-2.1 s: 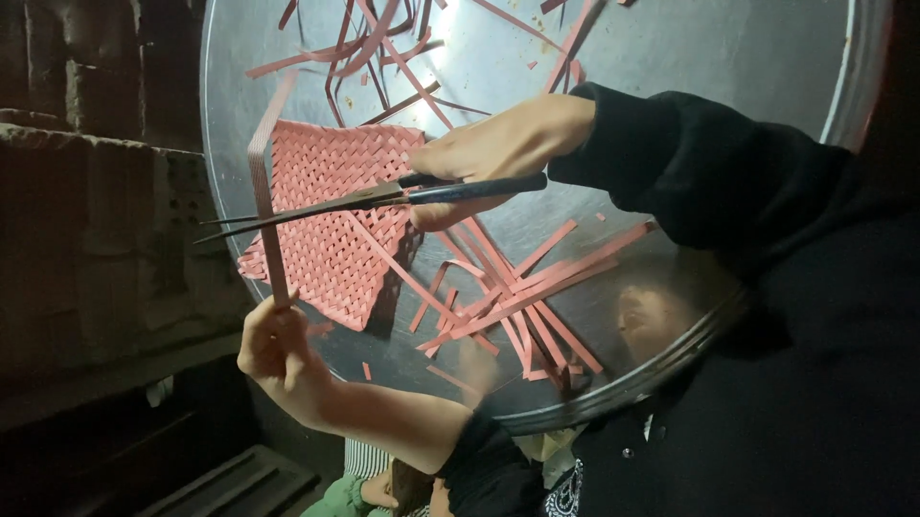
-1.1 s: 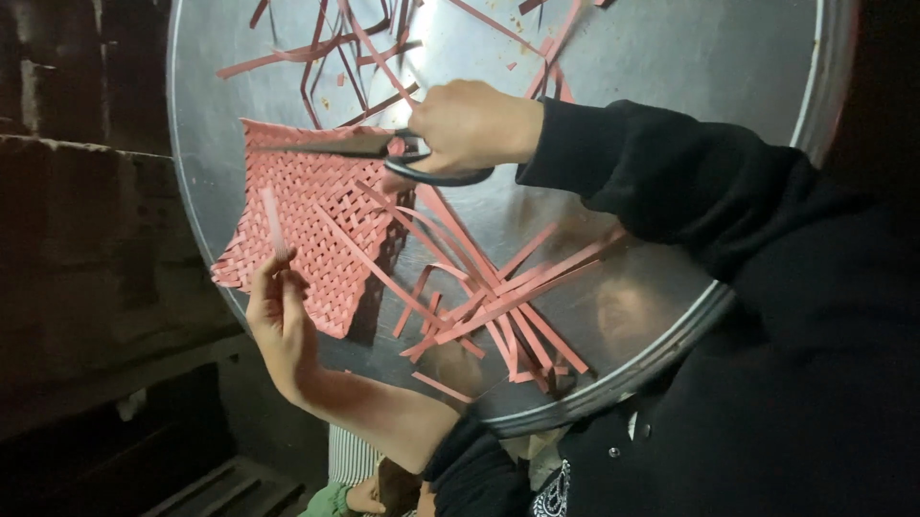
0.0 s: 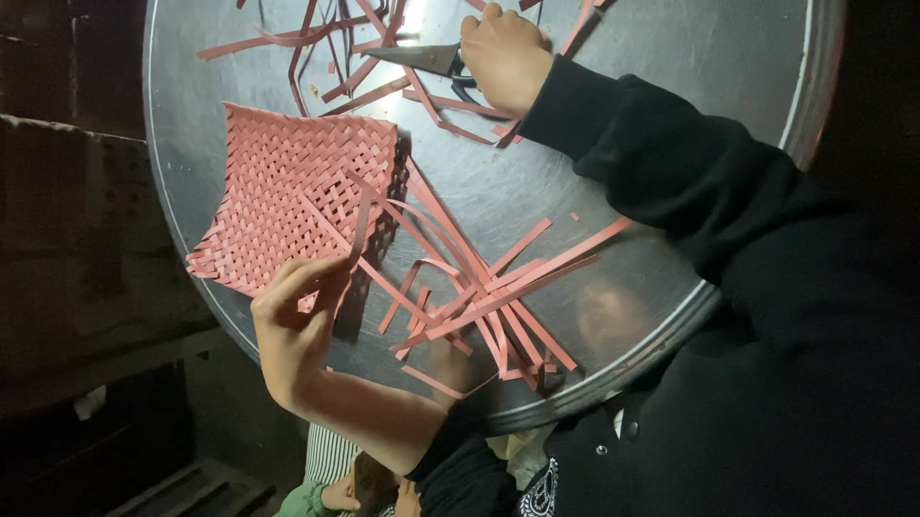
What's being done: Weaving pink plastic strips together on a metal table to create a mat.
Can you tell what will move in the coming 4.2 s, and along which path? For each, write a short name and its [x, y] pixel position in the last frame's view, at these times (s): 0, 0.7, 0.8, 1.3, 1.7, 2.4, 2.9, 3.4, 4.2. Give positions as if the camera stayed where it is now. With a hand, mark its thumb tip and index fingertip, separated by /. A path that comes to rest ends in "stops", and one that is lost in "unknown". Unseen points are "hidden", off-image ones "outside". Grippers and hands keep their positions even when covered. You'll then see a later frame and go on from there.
short pink plastic strip: [361, 230] [371, 278] [364, 282] [427, 105] hidden hidden hidden hidden hidden
partly woven bunch of pink strips: [483, 294] [483, 294] [483, 294] [483, 294] [473, 300] [471, 303] stops
long pink plastic strip: [365, 267] [365, 267] [365, 267] [365, 267] [365, 267] [349, 266] [353, 264] [334, 277] [328, 292]
left hand: [354, 265]/[358, 249] [400, 285]/[398, 284] [399, 287]/[397, 286] [456, 435]/[497, 396] [477, 345]/[470, 300] [440, 298]/[434, 284] [453, 299]/[426, 277] [449, 301]/[433, 280] [444, 301]/[436, 286]
right hand: [493, 69]/[477, 37] [415, 258]/[400, 265] [411, 276]/[403, 279] [476, 148]/[446, 162] [489, 285]/[477, 274] [496, 285]/[479, 284] [504, 285]/[464, 284] [500, 283]/[449, 272] [489, 292]/[460, 280]

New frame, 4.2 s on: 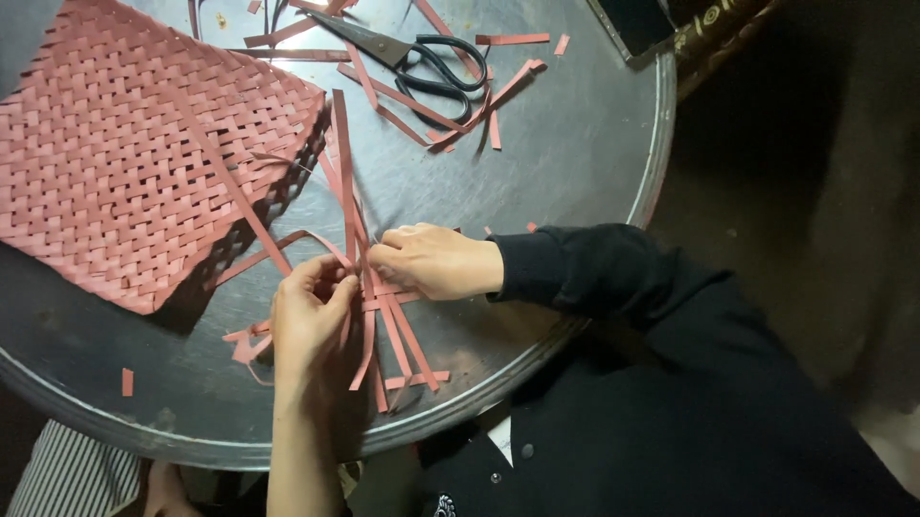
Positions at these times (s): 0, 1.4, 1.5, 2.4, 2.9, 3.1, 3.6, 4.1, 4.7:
partly woven bunch of pink strips: [371, 289] [371, 296] [372, 297] [368, 290] [369, 306] stops
long pink plastic strip: [247, 213] [246, 217] [245, 217] [201, 263] [215, 255] [221, 248] stops
pink plastic strip: hidden [373, 100] [392, 102] [300, 261] [267, 287] [264, 285] [274, 292] [291, 291] [289, 294]
left hand: [356, 279]/[348, 262] [347, 279]/[341, 264] [348, 280]/[341, 268] [340, 287]/[333, 281] [343, 288]/[337, 272] [329, 294]/[338, 273] [360, 316]/[342, 292] [367, 340]/[346, 324] [357, 354]/[367, 331]
right hand: [403, 280]/[377, 261] [418, 178]/[407, 134] [417, 177]/[417, 122] [384, 276]/[376, 276] [391, 300]/[377, 294] [383, 306]/[378, 294] [385, 303]/[374, 291] [386, 299]/[372, 285] [388, 297]/[369, 286]

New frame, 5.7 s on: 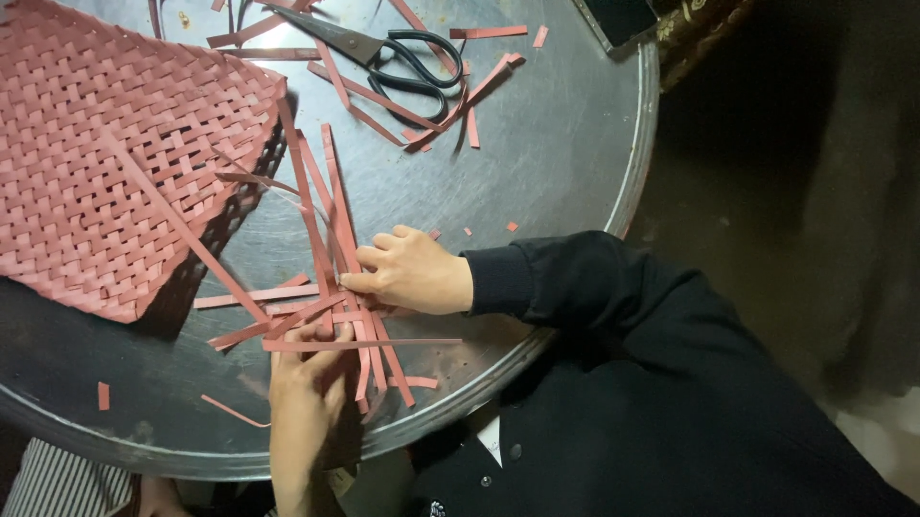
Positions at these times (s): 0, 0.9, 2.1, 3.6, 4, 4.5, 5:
partly woven bunch of pink strips: [345, 302] [351, 299] [358, 299] [364, 288] [358, 294] stops
left hand: [346, 357]/[354, 328] [362, 323]/[336, 294] [361, 284]/[351, 283] [371, 276]/[357, 258] [366, 278]/[354, 256] [364, 288]/[359, 253] [359, 278]/[360, 253]
right hand: [368, 283]/[347, 278] [367, 280]/[371, 268] [364, 222]/[355, 231] [368, 144]/[354, 130] [408, 337]/[387, 324] [387, 327]/[375, 314] [393, 343]/[375, 333]

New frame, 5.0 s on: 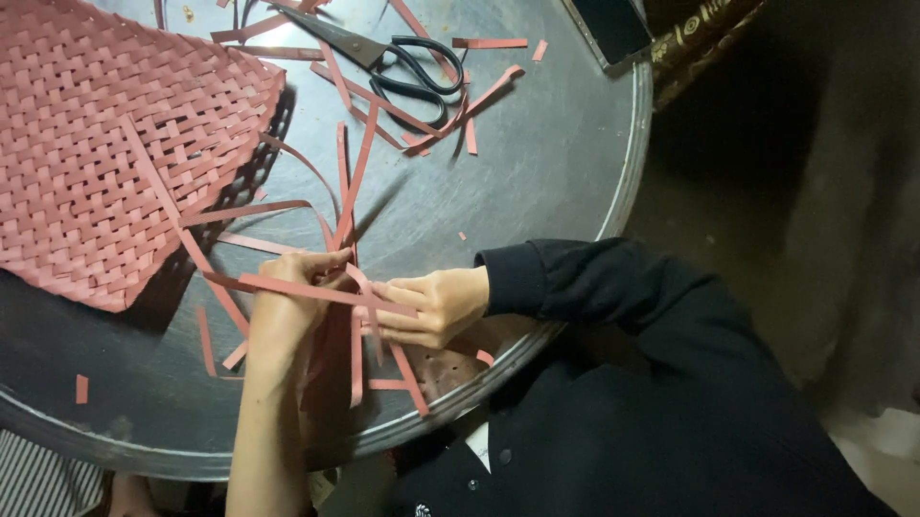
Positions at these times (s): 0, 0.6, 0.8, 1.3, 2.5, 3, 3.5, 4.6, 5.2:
partly woven bunch of pink strips: [355, 293] [352, 292] [355, 290] [351, 289] [382, 281] [384, 281] [382, 281] [378, 285] [375, 287]
left hand: [355, 276]/[357, 252] [323, 292]/[353, 259] [346, 290]/[358, 258] [358, 270]/[346, 270] [400, 294]/[384, 270] [400, 293]/[383, 269] [406, 294]/[358, 267] [406, 322]/[376, 298] [396, 320]/[357, 276]
right hand: [389, 339]/[371, 329] [388, 337]/[359, 329] [386, 340]/[361, 331] [378, 294]/[359, 266] [413, 268]/[426, 261] [414, 241]/[412, 238] [397, 280]/[390, 277] [392, 296]/[377, 265] [360, 257]/[369, 245]

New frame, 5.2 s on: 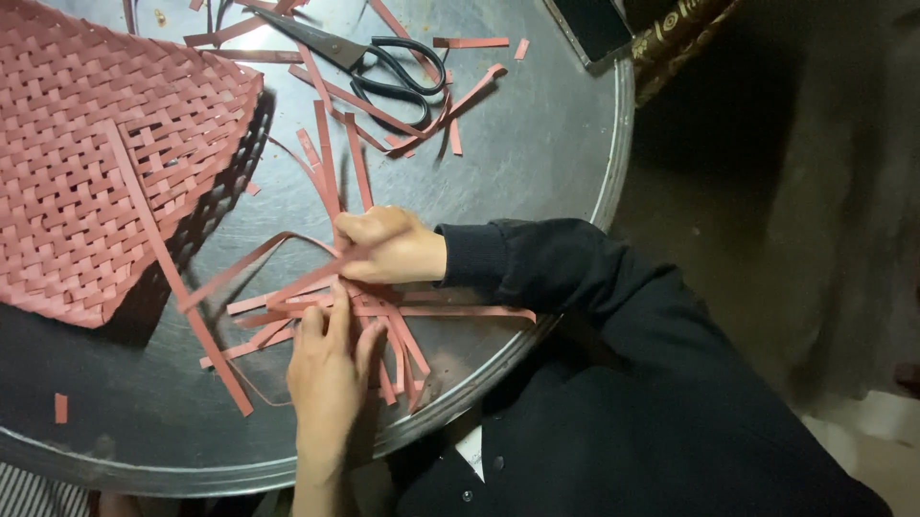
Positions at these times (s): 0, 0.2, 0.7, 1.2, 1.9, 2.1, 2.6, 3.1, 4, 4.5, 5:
left hand: [381, 325]/[340, 282] [366, 324]/[348, 289] [364, 312]/[339, 288] [349, 327]/[346, 287] [331, 303]/[333, 302] [352, 311]/[337, 301] [356, 325]/[331, 296] [321, 332]/[327, 292] [323, 342]/[325, 307] [347, 329]/[334, 302] [340, 315]/[328, 287]
right hand: [341, 263]/[351, 250] [339, 263]/[352, 250] [364, 276]/[356, 263] [381, 292]/[369, 266] [380, 297]/[360, 268] [380, 289]/[364, 270] [370, 288]/[367, 276] [369, 287]/[333, 268] [376, 287]/[354, 276] [397, 339]/[373, 284] [385, 337]/[377, 286]

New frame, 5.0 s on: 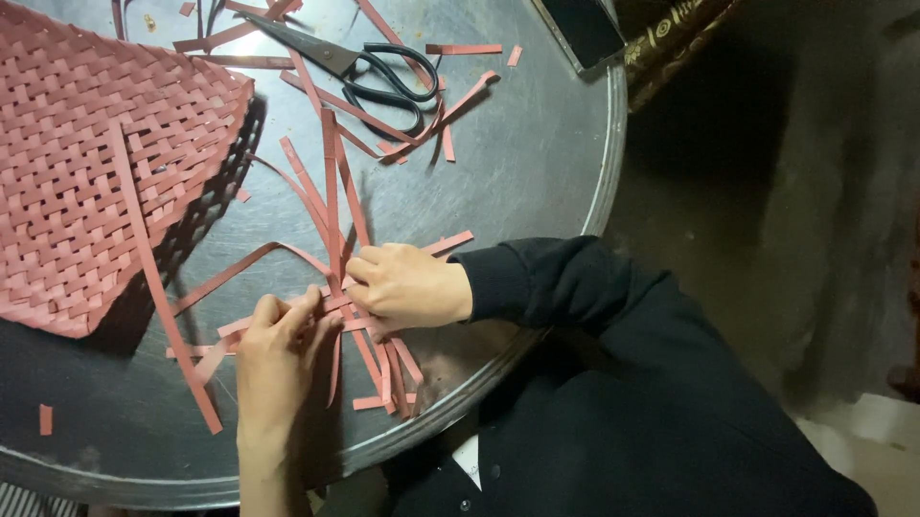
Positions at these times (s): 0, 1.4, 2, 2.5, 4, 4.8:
curved pink plastic strip: hidden hidden hidden hidden [492, 161] [450, 144]
left hand: [332, 318]/[320, 289] [356, 318]/[326, 282] [348, 320]/[344, 281] [339, 328]/[349, 284] [355, 313]/[333, 282] [352, 309]/[342, 305]
right hand: [378, 340]/[370, 289] [380, 250]/[385, 253] [387, 286]/[378, 272] [390, 316]/[398, 317] [359, 155]/[366, 118] [361, 252]/[403, 251]

